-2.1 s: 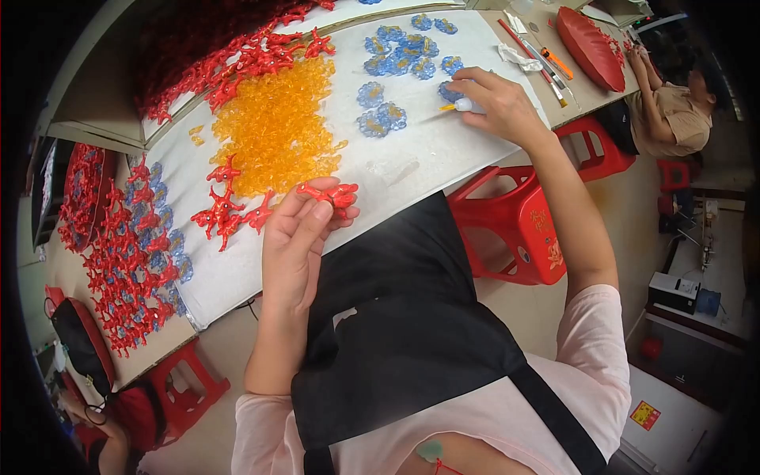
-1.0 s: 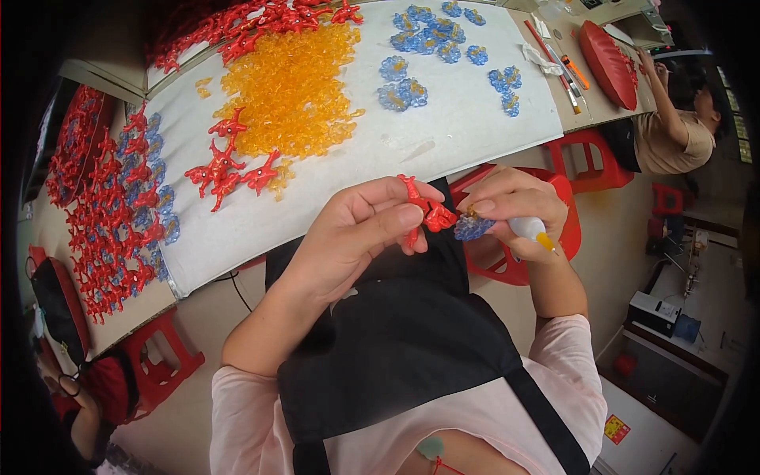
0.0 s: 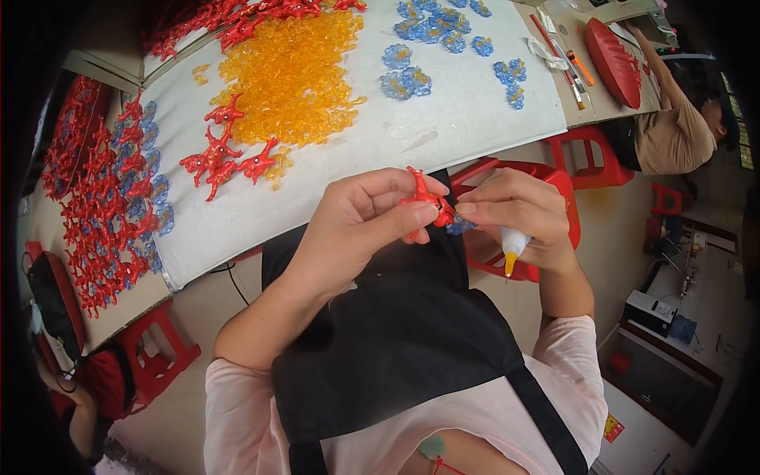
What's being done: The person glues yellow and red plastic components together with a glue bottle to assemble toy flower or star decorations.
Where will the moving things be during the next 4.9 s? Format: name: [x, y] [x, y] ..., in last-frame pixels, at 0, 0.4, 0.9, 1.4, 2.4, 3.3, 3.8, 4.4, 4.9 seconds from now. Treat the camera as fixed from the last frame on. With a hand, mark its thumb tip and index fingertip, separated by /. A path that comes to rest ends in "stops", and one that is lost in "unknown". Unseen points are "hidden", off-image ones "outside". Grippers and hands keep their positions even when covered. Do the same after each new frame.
white glue bottle with yellow nozzle: [514, 240] [529, 235] [531, 244] [519, 265] [505, 252] hidden hidden [510, 248] [504, 247]
red plastic figure: [429, 204] [444, 206] [446, 210] [443, 220] [440, 205] [441, 204] [442, 207] [441, 206] [434, 205]
blue and yellow plastic flower base: [461, 223] [478, 225] [480, 228] [472, 245] [465, 236] [462, 236] [463, 239] [462, 239] [456, 237]
left hand: [428, 206]/[438, 193] [448, 212]/[454, 202] [453, 224]/[461, 203] [446, 216]/[456, 210] [450, 225]/[456, 204] [452, 226]/[457, 208] [454, 228]/[458, 208] [454, 228]/[458, 208] [448, 225]/[453, 206]
right hand: [468, 224]/[463, 209] [482, 233]/[481, 212] [483, 234]/[486, 211] [486, 245]/[483, 227] [480, 230]/[474, 218] unknown

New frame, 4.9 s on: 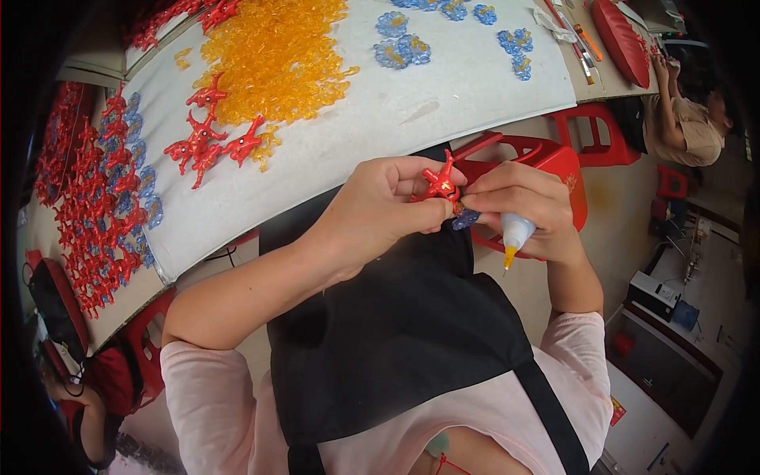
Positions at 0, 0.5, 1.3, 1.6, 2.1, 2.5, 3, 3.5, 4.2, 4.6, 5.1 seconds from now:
white glue bottle with yellow nozzle: [517, 229] [441, 226] [481, 192] [480, 196] [500, 180] [555, 199] [537, 246] [524, 239] [530, 237] [554, 208] [541, 55]
red plastic figure: [442, 183] [355, 177] [179, 116] [145, 107] stops
blue and yellow plastic flower base: [465, 218] [384, 213] hidden hidden [163, 109] stops
red plastic figure: [208, 94] [208, 94] [208, 94] [219, 84] [263, 74] [412, 141] [431, 154] [432, 156] [434, 157] [414, 142] [405, 135]
left hand: [457, 205]/[462, 183] [373, 201]/[380, 176] [187, 90]/[184, 63] [232, 85]/[211, 79] [241, 70]/[264, 54] [404, 151]/[415, 121] [423, 169]/[430, 137] unknown
right hand: [477, 218]/[476, 201] [407, 207]/[394, 192] [438, 183]/[441, 159] [438, 186]/[441, 163] [481, 193]/[505, 150] [527, 215]/[559, 177] [488, 262]/[548, 230] [477, 254]/[536, 223] [488, 253]/[541, 221] [522, 210]/[574, 189] [533, 54]/[535, 34]

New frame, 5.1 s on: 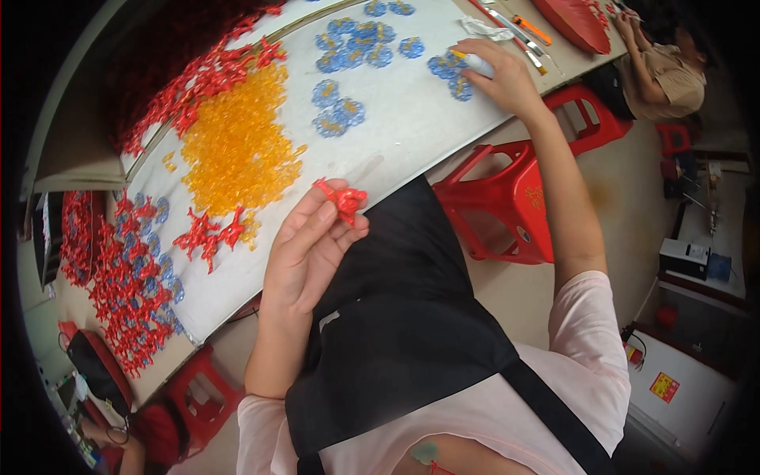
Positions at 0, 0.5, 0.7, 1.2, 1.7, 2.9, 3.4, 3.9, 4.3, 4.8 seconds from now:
white glue bottle with yellow nozzle: [477, 64] [514, 98] [525, 171] [498, 216] [493, 226] [497, 231] [486, 234] stops
red plastic figure: [343, 199] [360, 202] [370, 207] [392, 226] [395, 229] [411, 227] [402, 215] stops
blue and yellow plastic flower base: [455, 58] [477, 92] [465, 182] [431, 238] [429, 243] [443, 245] [432, 243] stops
left hand: [324, 205]/[343, 183] [335, 201]/[360, 186] [341, 203]/[372, 190] [375, 223]/[399, 205] [385, 230]/[403, 211] [411, 225]/[425, 214] [416, 236]/[422, 208] stops
right hand: [470, 66]/[465, 45] [478, 98]/[475, 83] [470, 179]/[476, 158] [445, 237]/[441, 223] [443, 240]/[437, 227] [455, 239]/[443, 231] [444, 240]/[432, 229] stops

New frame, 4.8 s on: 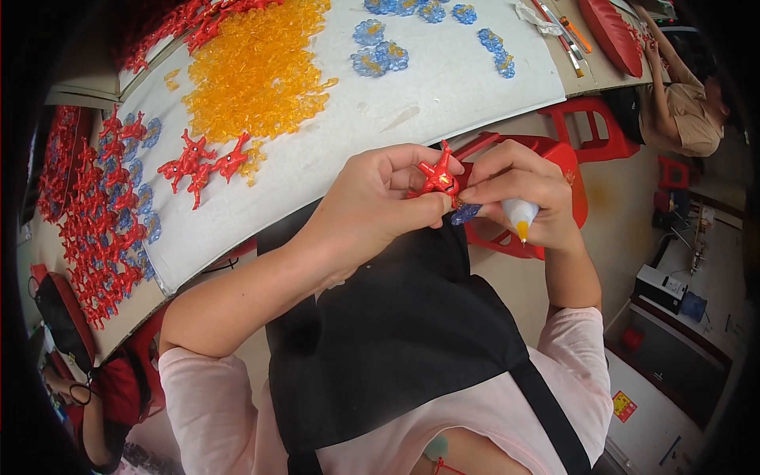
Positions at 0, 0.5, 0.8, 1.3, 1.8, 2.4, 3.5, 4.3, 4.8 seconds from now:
white glue bottle with yellow nozzle: [520, 211] [519, 211] [515, 214] [388, 237] [456, 199] [460, 200] [465, 199] [556, 231] [509, 248]
red plastic figure: [438, 176] [437, 175] [435, 180] [290, 201] [133, 83] [131, 101] stops
blue and yellow plastic flower base: [464, 213] [464, 212] [460, 215] [330, 231] [144, 103] stops
red plastic figure: [173, 171] [173, 171] [173, 171] [173, 171] [173, 171] [178, 168] [405, 167] [397, 158] [397, 162]
left hand: [451, 202]/[458, 174] [451, 200]/[458, 173] [446, 205]/[454, 174] [303, 217]/[305, 192] [141, 91]/[138, 82] [174, 172]/[173, 134] [408, 179]/[407, 123] [393, 174]/[392, 132] [392, 178]/[392, 140]
right hand: [472, 211]/[468, 196] [472, 208]/[466, 195] [472, 211]/[464, 198] [359, 224]/[329, 217] [414, 195]/[408, 170] [420, 193]/[415, 170] [424, 180]/[434, 158] [527, 260]/[571, 213] [466, 268]/[523, 232]

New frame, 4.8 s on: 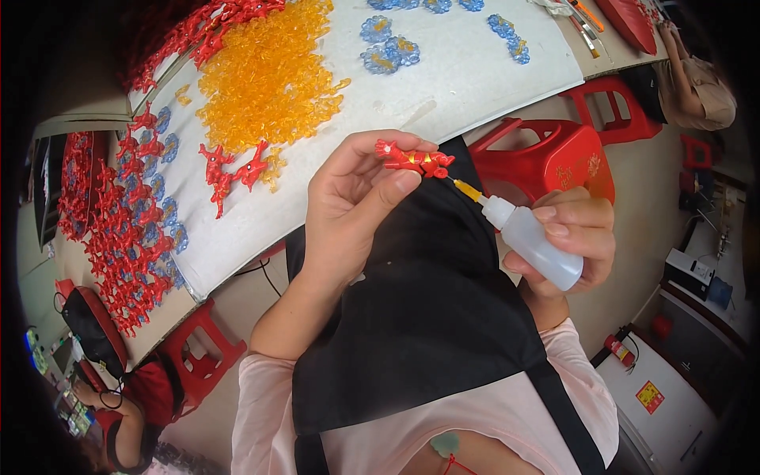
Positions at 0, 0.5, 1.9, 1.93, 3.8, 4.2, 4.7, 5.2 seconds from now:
white glue bottle with yellow nozzle: [533, 243] [525, 238] [574, 82] [568, 77] [535, 171] [531, 174] [531, 179] [536, 184]
red plastic figure: [417, 160] [420, 162] [382, 148] [382, 146] [418, 178] [415, 177] [419, 182] [425, 186]
blue and yellow plastic flower base: [518, 50] [518, 50] [518, 50] [518, 50] [463, 189] [458, 187] [461, 198] [467, 206]
left hand: [413, 176]/[411, 139] [417, 176]/[414, 139] [363, 152]/[366, 118] [362, 151]/[365, 118] [410, 189]/[424, 157] [415, 190]/[422, 159] [422, 198]/[428, 166] [427, 198]/[435, 172]
right hand: [491, 265]/[547, 227] [483, 253]/[538, 223] [546, 70]/[550, 53] [541, 69]/[544, 50] [472, 188]/[472, 168] [469, 190]/[465, 168] [470, 198]/[465, 177] [472, 204]/[466, 187]

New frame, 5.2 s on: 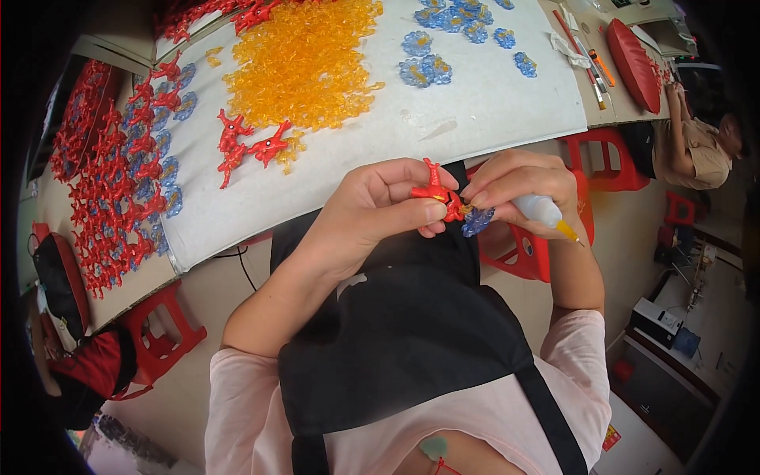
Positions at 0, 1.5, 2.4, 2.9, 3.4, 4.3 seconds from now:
white glue bottle with yellow nozzle: [539, 210] [528, 231] [529, 235] [539, 220] [548, 214] [470, 223]
red plastic figure: [439, 196] [446, 200] [449, 194] [462, 181] [475, 175] [374, 174]
blue and yellow plastic flower base: [476, 220] [472, 228] [473, 227] [484, 214] [498, 208] [409, 198]
left hand: [441, 207]/[449, 185] [454, 208]/[460, 191] [456, 217]/[463, 189] [472, 203]/[477, 177] [491, 200]/[490, 176] [383, 200]/[391, 161]
right hand: [478, 220]/[478, 203] [480, 228]/[473, 211] [478, 230]/[476, 210] [487, 212]/[486, 194] [500, 208]/[501, 192] [420, 196]/[412, 186]

